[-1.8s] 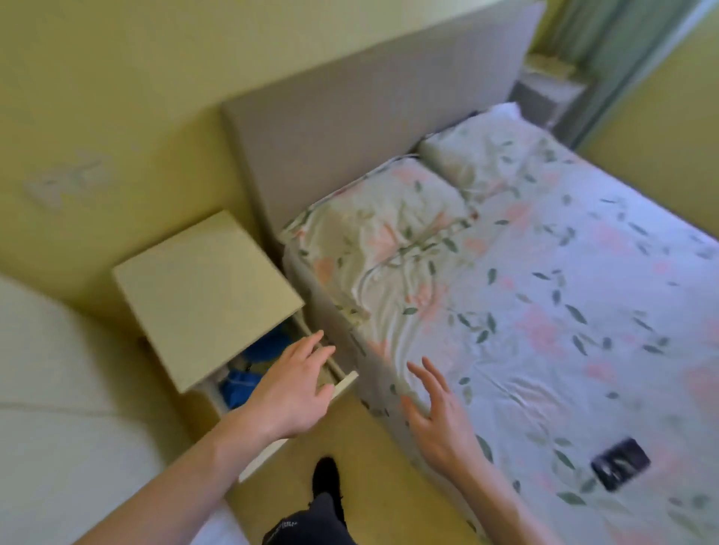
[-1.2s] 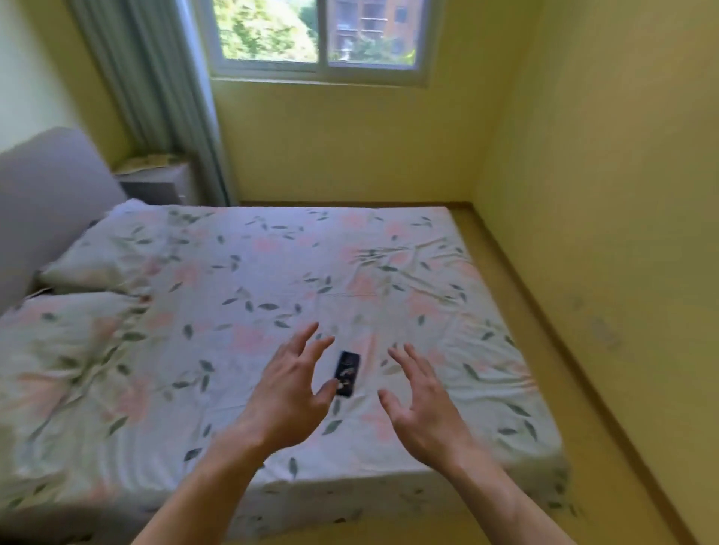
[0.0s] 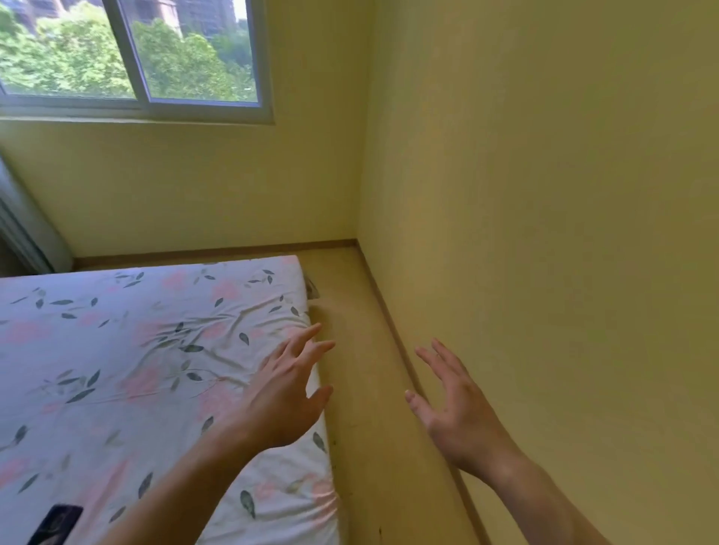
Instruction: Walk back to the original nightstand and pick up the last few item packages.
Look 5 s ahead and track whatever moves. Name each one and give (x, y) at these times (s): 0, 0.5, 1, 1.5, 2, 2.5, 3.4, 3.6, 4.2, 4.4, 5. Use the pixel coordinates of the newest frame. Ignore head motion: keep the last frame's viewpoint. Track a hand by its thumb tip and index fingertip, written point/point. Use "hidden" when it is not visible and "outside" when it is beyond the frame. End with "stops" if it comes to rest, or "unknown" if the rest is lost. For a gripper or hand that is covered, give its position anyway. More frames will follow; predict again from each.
left hand: (335, 382)/(335, 334) (320, 325)/(304, 290) (310, 212)/(298, 190) (308, 161)/(300, 146) (264, 135)/(253, 123) (258, 116)/(250, 108) (179, 130)/(166, 126) (143, 123)/(128, 118) (50, 114)/(35, 110) (16, 114)/outside outside
right hand: (407, 390)/(415, 341) (389, 286)/(382, 252) (358, 196)/(353, 176) (343, 151)/(339, 138) (289, 118)/(281, 107) (279, 106)/(274, 97) (188, 110)/(175, 105) (154, 107)/(141, 102) (68, 108)/(55, 104) (31, 108)/(16, 104) outside

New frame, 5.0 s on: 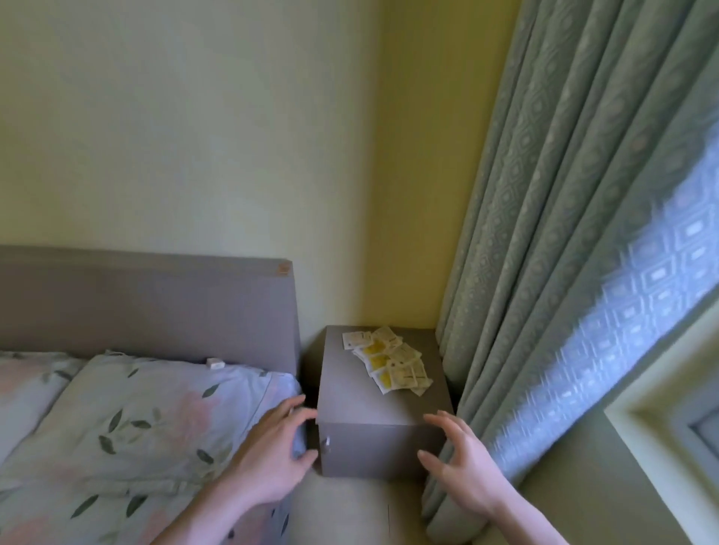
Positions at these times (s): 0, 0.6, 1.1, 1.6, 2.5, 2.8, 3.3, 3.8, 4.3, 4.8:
bunch of white and yellow sachets: (357, 339) (357, 339) (358, 337) (360, 355) (370, 390) (383, 385) (392, 397) (365, 399) (351, 363) (358, 360)
bunch of white and yellow sachets: (408, 375) (408, 375) (404, 368) (405, 390) (401, 396) (406, 400) (426, 405) (421, 406) (416, 380) (410, 358)
left hand: (319, 444)/(320, 405) (367, 347)/(365, 334) (355, 326)/(353, 320) (361, 344)/(356, 330) (371, 364)/(367, 362) (381, 364)/(379, 364) (392, 371)/(387, 368) (369, 375)/(361, 377) (352, 334)/(352, 339) (364, 332)/(361, 336)
right hand: (418, 455)/(423, 417) (415, 344)/(420, 341) (405, 337)/(413, 345) (398, 353)/(414, 359) (400, 378)/(411, 371) (407, 378)/(407, 377) (425, 382)/(425, 385) (422, 383)/(422, 385) (418, 358)/(416, 356) (416, 338)/(415, 337)

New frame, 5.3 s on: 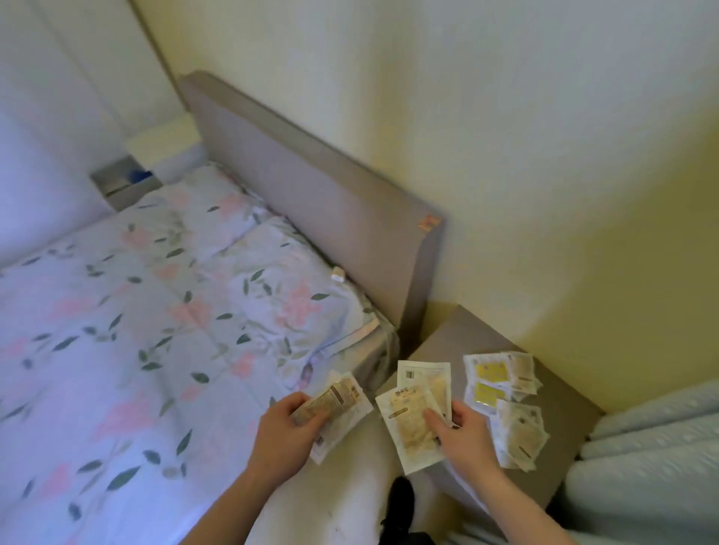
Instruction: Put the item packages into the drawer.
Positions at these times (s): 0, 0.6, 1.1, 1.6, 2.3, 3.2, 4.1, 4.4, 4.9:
bunch of white and yellow sachets: (334, 414) outside outside hidden hidden hidden outside outside outside
bunch of white and yellow sachets: (415, 415) outside outside hidden hidden outside outside outside outside
left hand: (326, 412)/(319, 426) outside unknown
right hand: (427, 414)/(427, 408) outside outside unknown

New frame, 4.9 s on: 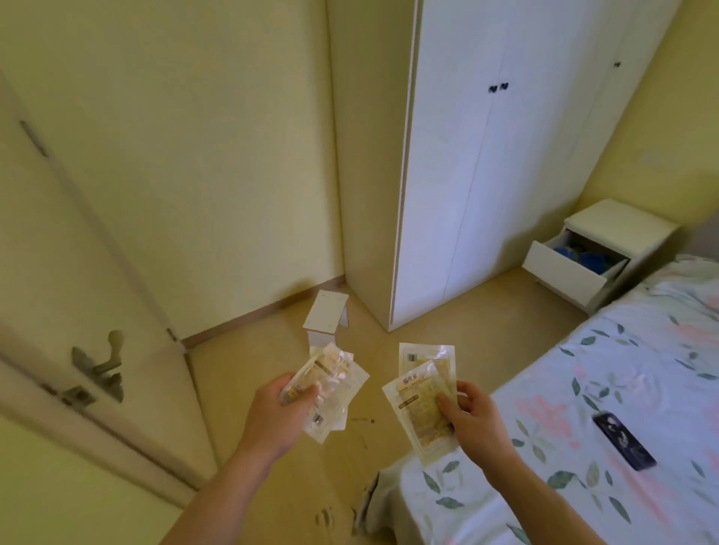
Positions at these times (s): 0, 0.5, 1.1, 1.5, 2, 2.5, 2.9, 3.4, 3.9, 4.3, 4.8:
bunch of white and yellow sachets: (326, 390) (365, 270) (427, 205) (472, 190) (538, 183) (558, 181) (567, 186) (584, 204) (572, 240) (561, 249) (563, 248)
bunch of white and yellow sachets: (424, 401) (427, 296) (475, 231) (507, 221) (571, 213) (599, 203) (607, 208) (626, 223) (603, 252) (590, 265) (590, 266)
left hand: (316, 386)/(322, 384) (358, 268)/(361, 267) (422, 202)/(426, 201) (468, 187)/(471, 187) (535, 180)/(538, 179) (555, 178)/(558, 178) (565, 183)/(566, 183) (583, 201)/(581, 202) (570, 236)/(571, 238) (559, 246)/(559, 246) (561, 245)/(561, 246)
right hand: (440, 394)/(440, 388) (439, 293)/(440, 292) (485, 232)/(481, 230) (520, 223)/(516, 218) (585, 215)/(580, 212) (613, 203)/(607, 201) (621, 208)/(617, 207) (640, 223)/(636, 224) (617, 252)/(612, 254) (602, 265)/(597, 267) (604, 266)/(599, 269)

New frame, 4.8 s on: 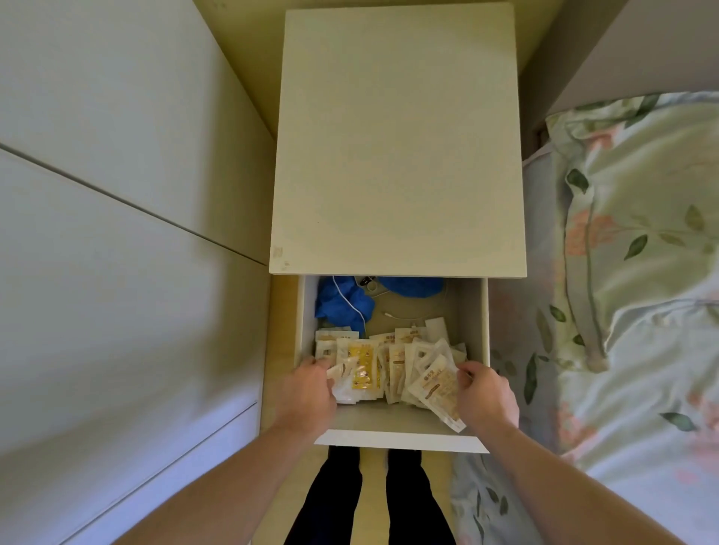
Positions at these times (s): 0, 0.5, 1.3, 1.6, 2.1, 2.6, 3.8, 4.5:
bunch of white and yellow sachets: (344, 378) (358, 365) (342, 371) (340, 362) (357, 362) (358, 368) (341, 371) (352, 364)
bunch of white and yellow sachets: (439, 387) (438, 380) (432, 374) (418, 375) (431, 371) (431, 370) (412, 369) (432, 371)
left hand: (330, 377)/(332, 360) (347, 367)/(344, 357) (333, 374)/(334, 369) (355, 405)/(365, 370) (376, 380)/(379, 339) (362, 328)/(369, 309) (329, 378)/(327, 369) (379, 400)/(379, 344)
right hand: (468, 369)/(455, 365) (480, 394)/(464, 366) (453, 401)/(459, 344) (440, 409)/(417, 370) (447, 411)/(426, 370) (396, 359)/(401, 323) (432, 392)/(391, 352) (442, 407)/(422, 374)

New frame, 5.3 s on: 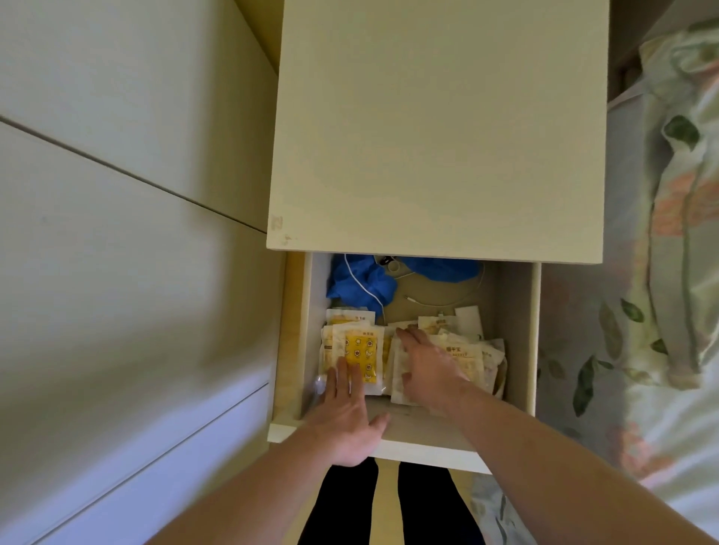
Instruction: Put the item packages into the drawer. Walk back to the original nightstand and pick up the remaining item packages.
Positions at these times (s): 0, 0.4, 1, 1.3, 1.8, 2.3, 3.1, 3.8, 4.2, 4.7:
bunch of white and yellow sachets: (356, 358) (350, 359) (363, 356) (359, 347) (365, 356) (351, 363) (349, 407) hidden hidden hidden
bunch of white and yellow sachets: (437, 370) (438, 375) (448, 377) (446, 376) (452, 380) (455, 374) (509, 440) hidden hidden hidden
left hand: (390, 411)/(353, 360) (379, 401)/(340, 354) (373, 395)/(341, 342) (390, 397)/(383, 343) (377, 410)/(347, 362) (368, 393)/(339, 363) (370, 489)/(370, 401) unknown
right hand: (412, 377)/(396, 326) (440, 355)/(426, 345) (461, 360)/(454, 339) (424, 353)/(458, 344) (471, 372)/(451, 350) (442, 379)/(437, 346) (526, 541)/(522, 446) unknown

